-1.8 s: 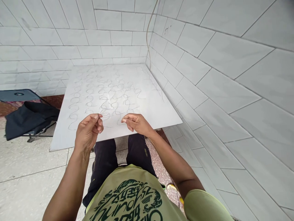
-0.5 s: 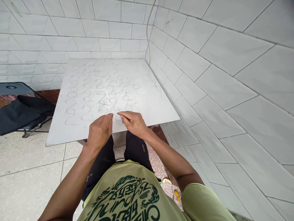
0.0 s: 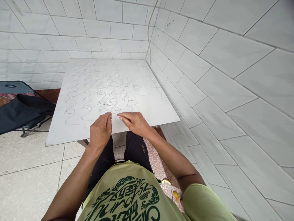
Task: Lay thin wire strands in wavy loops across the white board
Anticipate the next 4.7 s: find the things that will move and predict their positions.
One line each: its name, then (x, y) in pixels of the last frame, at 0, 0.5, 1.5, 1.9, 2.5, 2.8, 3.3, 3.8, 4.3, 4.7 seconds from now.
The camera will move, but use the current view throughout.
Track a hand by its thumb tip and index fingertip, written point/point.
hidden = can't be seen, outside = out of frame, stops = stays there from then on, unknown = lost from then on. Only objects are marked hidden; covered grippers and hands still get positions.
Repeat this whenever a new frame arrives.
thin wire strand: (114, 114) (116, 116) (113, 114) (114, 119) (108, 125) (107, 127) (114, 124) (110, 125) (114, 123) (114, 123)
left hand: (111, 118)/(113, 114) (112, 119)/(114, 116) (111, 116)/(112, 116) (110, 115)/(111, 114) (103, 114)/(103, 114) (105, 114)/(106, 114) (111, 115)/(111, 111) (106, 114)/(109, 113) (111, 118)/(114, 118) (112, 119)/(114, 115)
right hand: (121, 118)/(114, 117) (121, 120)/(120, 123) (122, 126)/(120, 110) (113, 133)/(112, 127) (111, 133)/(112, 140) (111, 136)/(107, 137) (120, 133)/(118, 129) (115, 135)/(113, 133) (117, 125)/(114, 128) (116, 125)/(113, 128)

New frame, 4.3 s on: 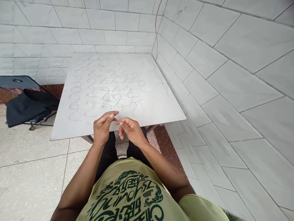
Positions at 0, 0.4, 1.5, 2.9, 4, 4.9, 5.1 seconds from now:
left hand: (114, 115)/(117, 115) (115, 116)/(117, 112) (116, 120)/(117, 119) (118, 118)/(117, 115) (114, 116)/(114, 115) (110, 112)/(110, 112) (111, 111)/(111, 111)
right hand: (119, 122)/(116, 125) (119, 122)/(116, 125) (118, 126)/(116, 133) (118, 122)/(116, 128) (119, 126)/(124, 131) (123, 137)/(118, 138) (124, 135)/(119, 136)

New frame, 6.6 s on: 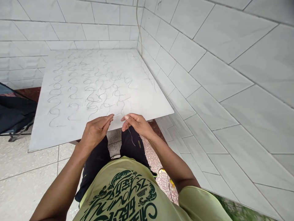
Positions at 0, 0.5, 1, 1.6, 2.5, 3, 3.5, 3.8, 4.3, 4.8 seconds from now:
thin wire strand: (130, 131) (132, 132) (136, 125) (135, 119) (131, 59) (128, 57) hidden hidden hidden hidden
thin wire strand: hidden hidden hidden hidden (119, 72) (119, 72) (119, 72) (119, 72) (122, 67) (118, 79)
left hand: (111, 123)/(116, 116) (111, 126)/(114, 115) (112, 123)/(110, 111) (117, 117)/(118, 116) (107, 123)/(108, 115) unknown
right hand: (126, 117)/(122, 123) (123, 117)/(121, 122) (131, 112)/(127, 117) (136, 123)/(135, 126) (130, 67)/(132, 64) (128, 64)/(130, 61) (131, 71)/(131, 72) unknown

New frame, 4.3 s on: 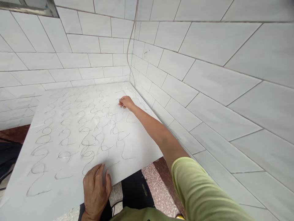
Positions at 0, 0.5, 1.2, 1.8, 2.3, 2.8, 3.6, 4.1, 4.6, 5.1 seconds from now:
thin wire strand: (119, 103) (119, 123) (101, 165) (101, 167) (95, 179) (94, 182) (96, 186) (104, 183) (104, 192) (115, 181)
left hand: (106, 172)/(105, 164) (98, 174)/(94, 165) (90, 174)/(91, 181) (83, 185)/(86, 189) (91, 186)/(90, 193) (90, 191)/(88, 196) (88, 191)/(81, 199) (93, 186)/(83, 194) (95, 186)/(90, 190) (94, 171)/(101, 171)
right hand: (120, 100)/(120, 102) (118, 113)/(120, 118) (109, 165)/(111, 161) (118, 154)/(114, 160) (110, 180)/(97, 177) (108, 193)/(98, 182) (111, 198)/(107, 184) (117, 204)/(113, 196) (117, 215)/(114, 210) (122, 206)/(115, 208)

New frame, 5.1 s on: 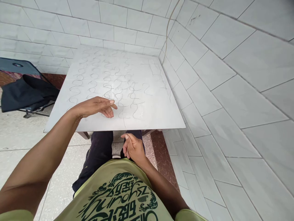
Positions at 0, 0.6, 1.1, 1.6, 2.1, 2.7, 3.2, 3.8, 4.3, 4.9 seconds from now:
thin wire strand: (124, 124) (122, 125) (130, 126) (144, 121) (139, 122) (158, 89) (153, 70) (153, 74) hidden hidden
left hand: (115, 103)/(117, 110) (119, 112)/(107, 119) (116, 96)/(119, 109) (123, 109)/(121, 104) (127, 110)/(127, 114) (120, 119)/(122, 107) (116, 123)/(117, 112) (117, 124)/(119, 117) (117, 123)/(116, 113) (117, 122)/(115, 112)
right hand: (126, 136)/(121, 138) (128, 141)/(122, 142) (132, 137)/(126, 141) (147, 132)/(140, 136) (141, 133)/(138, 135) (159, 92)/(157, 95) (154, 71)/(152, 73) (152, 76)/(152, 80) (146, 84)/(149, 86) (146, 92)/(149, 90)

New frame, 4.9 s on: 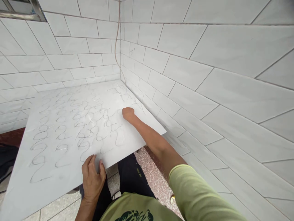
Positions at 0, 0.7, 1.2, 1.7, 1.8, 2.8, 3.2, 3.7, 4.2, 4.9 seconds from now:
thin wire strand: (123, 113) (125, 127) (115, 144) (110, 148) (109, 150) (107, 155) (106, 150) (108, 147) (111, 144) (110, 150)
left hand: (102, 162)/(95, 153) (102, 150)/(101, 145) (108, 144)/(112, 144) (105, 151)/(108, 150) (104, 153)/(108, 151) (96, 164)/(104, 158) (103, 154)/(106, 148) (103, 157)/(110, 149) (98, 152)/(101, 144) (107, 163)/(100, 178)
right hand: (122, 116)/(124, 112) (128, 127)/(128, 128) (118, 145)/(120, 145) (118, 147)/(108, 140) (119, 149)/(107, 143) (115, 149)/(110, 146) (112, 151)/(110, 149) (112, 149)/(111, 149) (116, 143)/(114, 141) (117, 143)/(115, 141)

